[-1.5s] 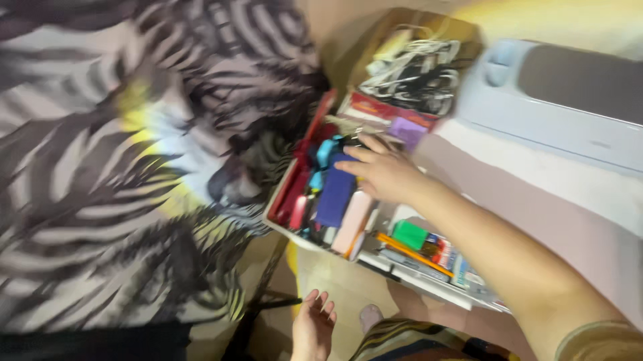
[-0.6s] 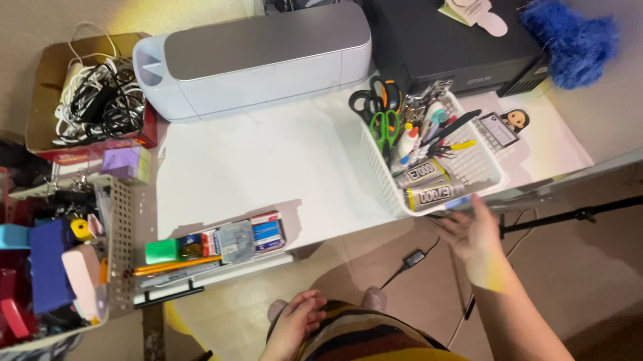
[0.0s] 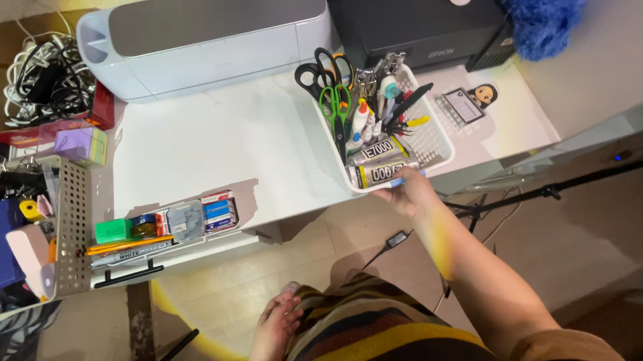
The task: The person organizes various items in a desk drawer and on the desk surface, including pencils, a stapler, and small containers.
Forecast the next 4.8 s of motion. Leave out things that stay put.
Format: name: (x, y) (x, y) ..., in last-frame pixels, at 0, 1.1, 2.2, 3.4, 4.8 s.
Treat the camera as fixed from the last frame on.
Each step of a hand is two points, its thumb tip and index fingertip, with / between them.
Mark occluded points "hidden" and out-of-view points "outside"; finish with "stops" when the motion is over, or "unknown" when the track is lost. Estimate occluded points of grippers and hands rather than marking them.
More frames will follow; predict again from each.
white basket of scissors and glue: (382, 132) (322, 160) (309, 160) stops
mini calendar with cartoon girl: (466, 104) (466, 104) (388, 119) (350, 169) (250, 274)
stack of cutout calendar cards: outside outside outside outside (236, 327)
left hand: (287, 307)/(291, 301) (239, 284)/(249, 279) (402, 87)/(398, 81) (362, 148)/(350, 142) (211, 319)/(219, 314)
right hand: (395, 188)/(390, 173) (352, 209)/(345, 208) (453, 85)/(450, 72) (432, 17)/outside (240, 240)/(230, 254)

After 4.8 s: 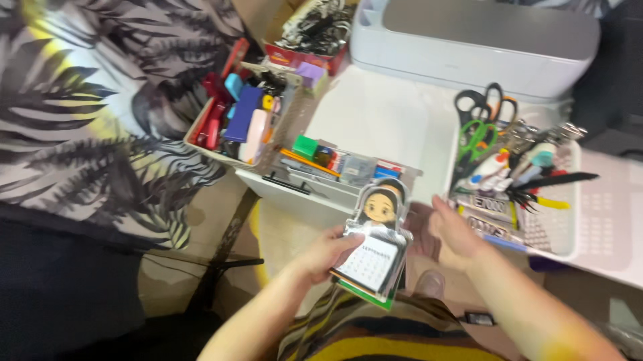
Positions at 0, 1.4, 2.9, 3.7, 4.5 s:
mini calendar with cartoon girl: (372, 244) (476, 315) (316, 237) (319, 230) (407, 249)
stack of cutout calendar cards: (370, 271) (415, 335) (295, 234) (297, 237) (380, 254)
left hand: (371, 249)/(372, 251) (406, 291)/(417, 290) (294, 227)/(308, 215) (297, 189)/(312, 197) (275, 198)/(285, 201)
right hand: (433, 206)/(404, 213) (487, 298)/(448, 290) (320, 239)/(326, 232) (328, 227)/(338, 219) (410, 254)/(419, 246)

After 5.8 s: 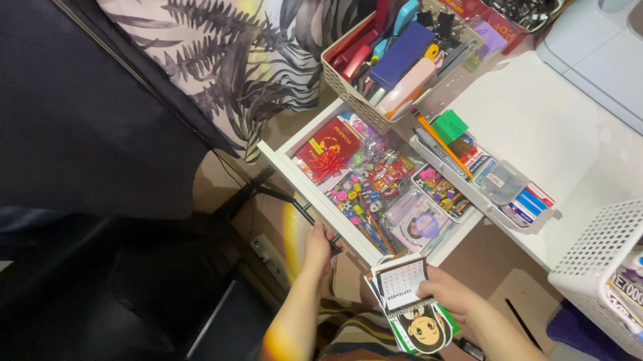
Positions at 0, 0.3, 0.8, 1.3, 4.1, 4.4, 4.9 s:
mini calendar with cartoon girl: (412, 301) (406, 300) (424, 281) (393, 310) (435, 295) (385, 217) (364, 223)
stack of cutout calendar cards: (412, 316) (408, 312) (428, 294) hidden (425, 286) stops
white drawer with black handle: (367, 191) (365, 186) (375, 179) (356, 205) (359, 208) stops
clear plastic packets with pink header: (372, 148) (372, 148) (372, 148) (372, 148) (399, 179) (400, 175) (395, 178)
left hand: (317, 226)/(327, 235) (315, 227)/(324, 236) (334, 211)/(344, 223) (305, 241)/(312, 253) (379, 163)/(380, 166) (384, 162)/(383, 163) (385, 159)/(386, 162)
right hand: (422, 303)/(403, 282) (416, 298)/(395, 283) (434, 281)/(419, 266) (415, 327)/(406, 298) (438, 316)/(443, 300) (393, 230)/(392, 209) (388, 241)/(380, 220)

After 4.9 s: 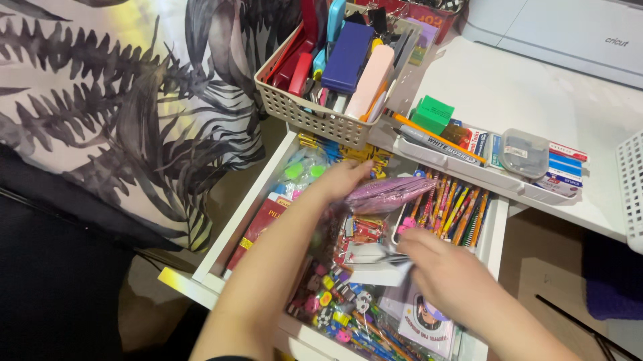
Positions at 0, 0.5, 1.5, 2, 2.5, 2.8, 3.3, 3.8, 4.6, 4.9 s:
mini calendar with cartoon girl: (384, 263) (542, 307) (535, 281) (532, 279) (527, 279) (505, 274) (460, 344) outside (407, 317) (407, 317)
stack of cutout calendar cards: (494, 311) (502, 305) (507, 291) (508, 289) (505, 294) (489, 300) (446, 359) outside hidden hidden
clear plastic packets with pink header: (390, 194) (386, 201) (358, 288) (358, 288) (358, 288) (358, 288) (358, 287) (368, 297) (370, 293) (370, 293)
left hand: (372, 171)/(371, 179) (345, 207)/(362, 198) (376, 208)/(384, 204) (377, 206)/(396, 195) (372, 203)/(389, 187) (393, 194)/(397, 184) (363, 335)/(392, 292) (421, 319)/(410, 278) (347, 179)/(343, 170) (359, 169)/(363, 177)
right hand: (428, 274)/(404, 249) (554, 306)/(555, 277) (539, 322)/(497, 296) (514, 283)/(497, 299) (503, 290)/(492, 298) (518, 312)/(480, 279) (477, 335)/(512, 307) (441, 348)/(482, 303) (404, 198)/(407, 188) (369, 168)/(390, 165)

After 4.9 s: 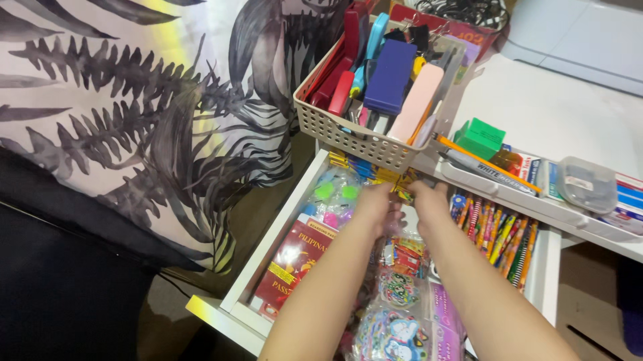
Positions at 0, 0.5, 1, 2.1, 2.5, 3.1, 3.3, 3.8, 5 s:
bunch of yellow crayon boxes: (387, 180) (389, 182) (394, 188) (357, 211) (345, 213) (331, 226) (333, 229) (332, 229) (339, 298)
yellow crayon box: hidden hidden hidden (387, 213) (387, 213) (371, 208) (373, 205) (360, 198) (395, 226)
left hand: (393, 190)/(397, 198) (403, 178)/(397, 190) (406, 182)/(394, 186) (370, 232)/(361, 228) (354, 235)/(339, 225) (327, 263)/(332, 233) (325, 264)/(331, 233) (319, 261)/(329, 228) (356, 241)/(352, 248)
right hand: (406, 190)/(426, 187) (412, 188)/(423, 184) (406, 200)/(418, 197) (404, 201)/(417, 196) (410, 208)/(410, 200) (374, 224)/(377, 203) (378, 221)/(389, 203) (346, 224)/(368, 202) (359, 303)/(333, 278)

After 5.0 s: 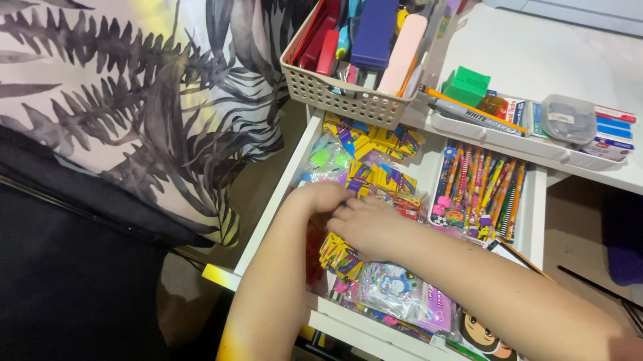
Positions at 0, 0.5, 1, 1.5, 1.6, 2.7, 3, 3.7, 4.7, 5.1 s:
bunch of yellow crayon boxes: (344, 251) (335, 251) (326, 245) (383, 179) (387, 175) (346, 170) (338, 173) (337, 170) (346, 175) (362, 183)
yellow crayon box: (394, 180) (394, 180) (394, 180) hidden hidden (380, 170) (379, 161) (376, 139) (408, 172) hidden
left hand: (354, 197)/(351, 206) (345, 169)/(343, 161) (335, 165)/(338, 158) (367, 174)/(375, 170) (379, 152)/(385, 169) (337, 144)/(356, 159) (323, 146)/(343, 163) (344, 149)/(343, 161) (356, 153)/(348, 163) (376, 163)/(368, 173)
right hand: (363, 253)/(336, 234) (368, 261)/(341, 244) (352, 255)/(323, 239) (386, 169)/(390, 159) (383, 167)/(383, 166) (383, 194)/(390, 176) (393, 189)/(402, 179) (389, 159)/(387, 147) (408, 190)/(426, 184) (413, 173)/(418, 168)

